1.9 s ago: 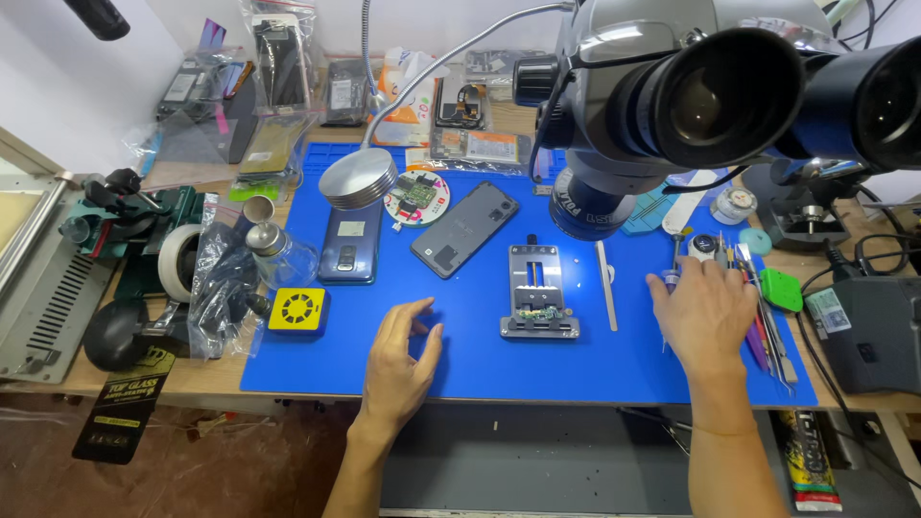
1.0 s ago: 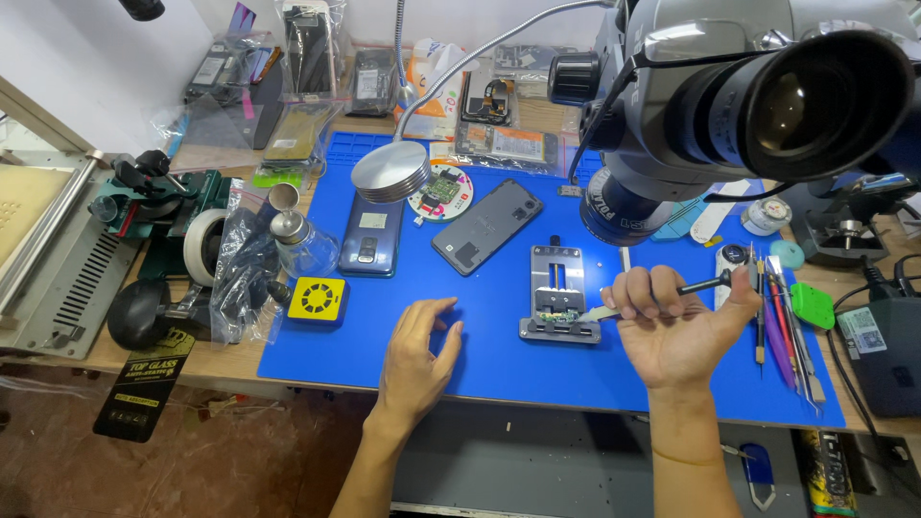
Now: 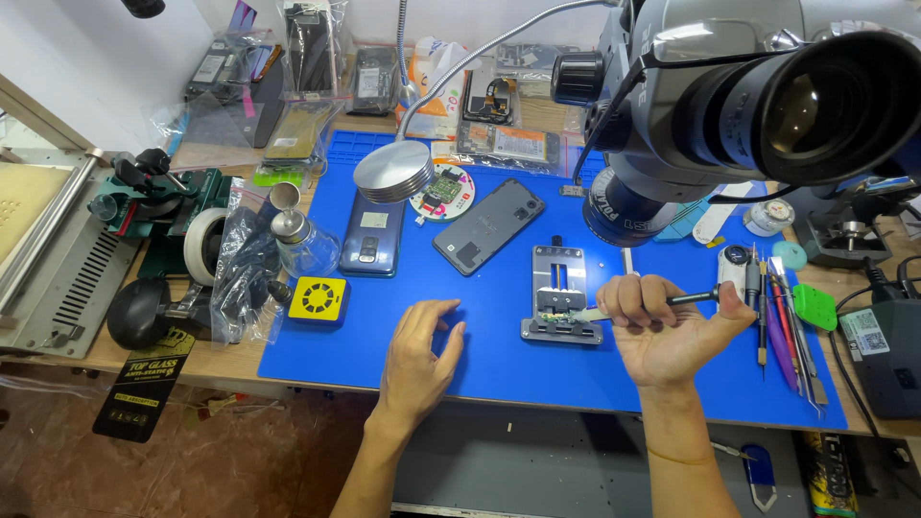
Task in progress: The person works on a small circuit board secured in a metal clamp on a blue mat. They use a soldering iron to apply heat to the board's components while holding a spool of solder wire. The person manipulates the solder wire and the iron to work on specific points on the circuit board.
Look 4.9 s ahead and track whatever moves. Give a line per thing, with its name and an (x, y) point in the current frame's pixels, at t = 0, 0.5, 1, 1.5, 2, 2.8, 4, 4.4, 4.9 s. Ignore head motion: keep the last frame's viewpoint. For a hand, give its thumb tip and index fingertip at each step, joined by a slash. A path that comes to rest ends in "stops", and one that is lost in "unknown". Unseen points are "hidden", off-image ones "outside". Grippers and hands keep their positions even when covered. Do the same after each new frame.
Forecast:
flux syringe with purple label: (645, 307) (646, 309) (647, 306) (646, 306) (646, 306) (627, 315) (722, 321) (674, 292) (679, 302)
right hand: (733, 287)/(670, 322) (734, 293)/(672, 326) (729, 289)/(671, 321) (729, 287)/(671, 322) (732, 288)/(670, 324) (694, 301)/(647, 335) (704, 319)/(740, 291) (654, 281)/(669, 257) (793, 325)/(797, 313)

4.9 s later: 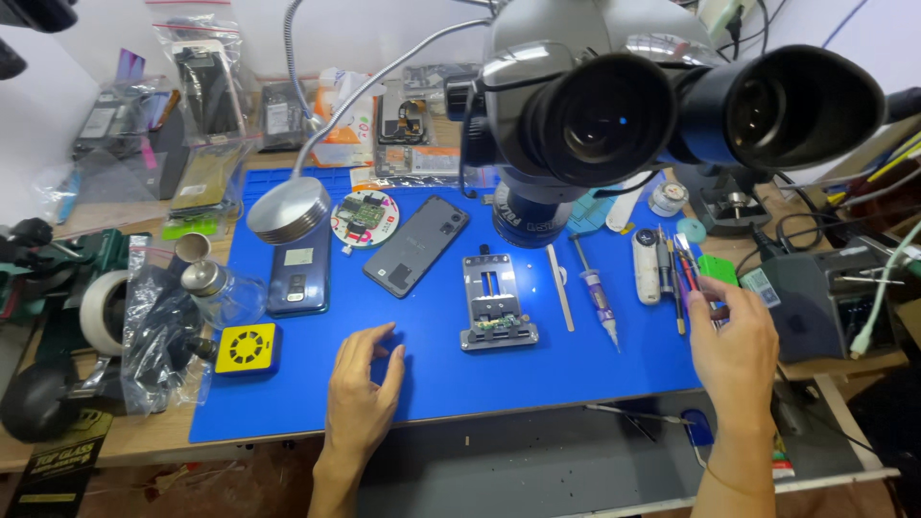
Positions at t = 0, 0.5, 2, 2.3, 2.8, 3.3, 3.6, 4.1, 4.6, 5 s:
small green solder wick spool: (692, 230) (692, 230) (517, 338) (457, 349) (471, 363) (424, 365) (382, 347) (392, 357) stops
black and gold precision knife: (675, 288) (675, 288) (675, 288) (675, 288) (675, 288) (675, 288) (675, 288) (675, 288) (647, 259) (647, 254)
left hand: (400, 352)/(394, 327) (395, 352)/(391, 325) (457, 369)/(453, 330) (437, 362)/(446, 351) (461, 393)/(461, 380) (437, 357)/(441, 347) (395, 332)/(399, 333) (408, 346)/(411, 353) (409, 347)/(415, 347) (410, 349)/(419, 344)
right hand: (697, 296)/(699, 284) (534, 303)/(526, 292) (512, 359)/(531, 285) (485, 359)/(479, 310) (486, 339)/(480, 339) (504, 351)/(496, 332) (616, 328)/(624, 323) (674, 298)/(683, 282) (648, 274)/(648, 263) (645, 264)/(665, 261)

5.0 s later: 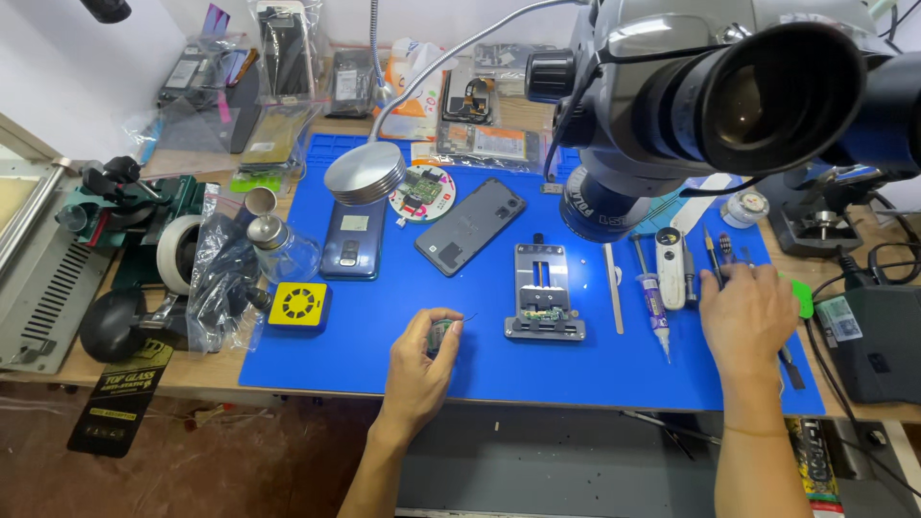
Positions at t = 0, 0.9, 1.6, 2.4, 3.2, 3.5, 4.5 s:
small green solder wick spool: (439, 334) (421, 358) (423, 360) (433, 364) (415, 367) (407, 346) (464, 339)
black and gold precision knife: (714, 262) (477, 365) (479, 385) (474, 383) (491, 337) (650, 322) (708, 319)
left hand: (456, 325)/(464, 322) (447, 335)/(444, 345) (450, 340)/(452, 347) (448, 340)/(453, 339) (432, 338)/(437, 337) (424, 325)/(433, 330) (484, 333)/(480, 325)
right hand: (707, 273)/(729, 272) (486, 364)/(472, 338) (476, 361)/(460, 339) (470, 358)/(459, 331) (477, 320)/(463, 293) (624, 312)/(635, 287) (556, 343)/(575, 312)

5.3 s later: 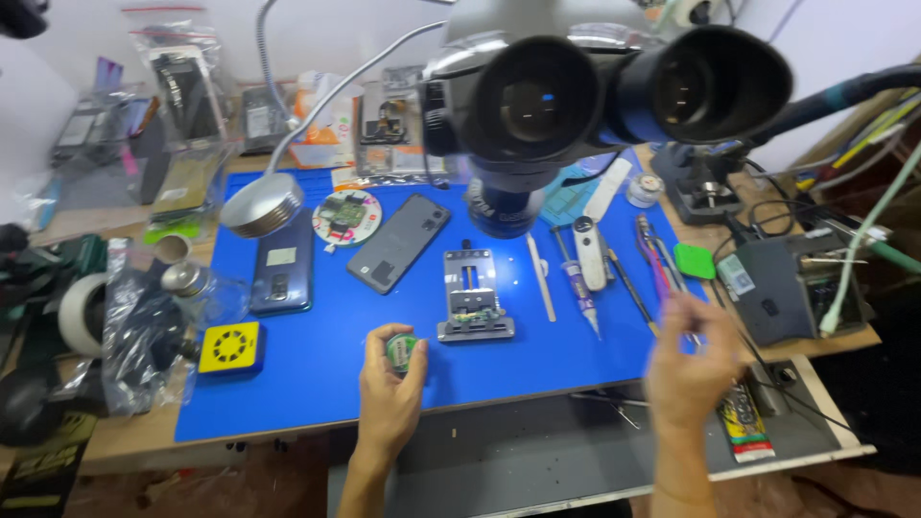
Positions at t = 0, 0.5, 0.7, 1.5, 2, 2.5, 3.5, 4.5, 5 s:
small green solder wick spool: (401, 351) (405, 354) (408, 351) (448, 370) (467, 361) (480, 352) (483, 370) (479, 354) (478, 353)
green and black soldering iron: hidden hidden hidden (554, 371) (563, 357) (563, 368) (549, 338) (548, 365) (543, 370)
left hand: (422, 345)/(414, 334) (423, 344)/(418, 334) (425, 343)/(418, 327) (469, 389)/(448, 369) (463, 373)/(458, 365) (469, 364)/(473, 352) (475, 386)/(471, 376) (473, 364)/(468, 356) (470, 364)/(467, 356)

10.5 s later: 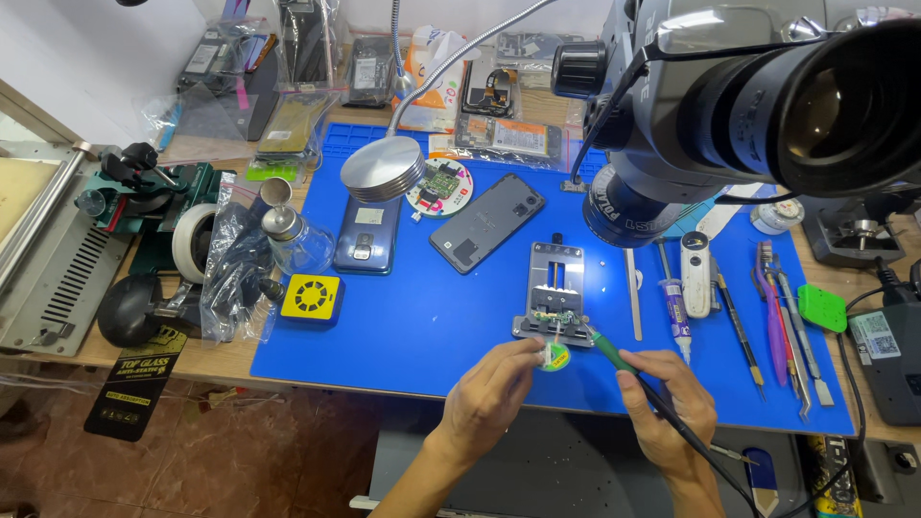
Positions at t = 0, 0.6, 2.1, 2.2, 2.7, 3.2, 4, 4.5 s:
small green solder wick spool: (554, 355) (556, 348) (581, 384) (579, 383) (561, 363) (565, 355) stops
green and black soldering iron: (642, 384) (655, 385) (637, 352) (636, 352) (655, 347) (644, 383) (628, 386) (624, 387)
left hand: (530, 362)/(539, 355) (545, 358)/(548, 352) (566, 398)/(575, 391) (563, 397)/(571, 390) (544, 379)/(554, 369) (550, 365)/(553, 357) stops
right hand: (619, 375)/(625, 359) (628, 376)/(642, 350) (594, 358)/(617, 340) (594, 356)/(617, 337) (625, 346)/(630, 322) (630, 373)/(626, 354) (608, 377)/(604, 358) (603, 376)/(599, 358)

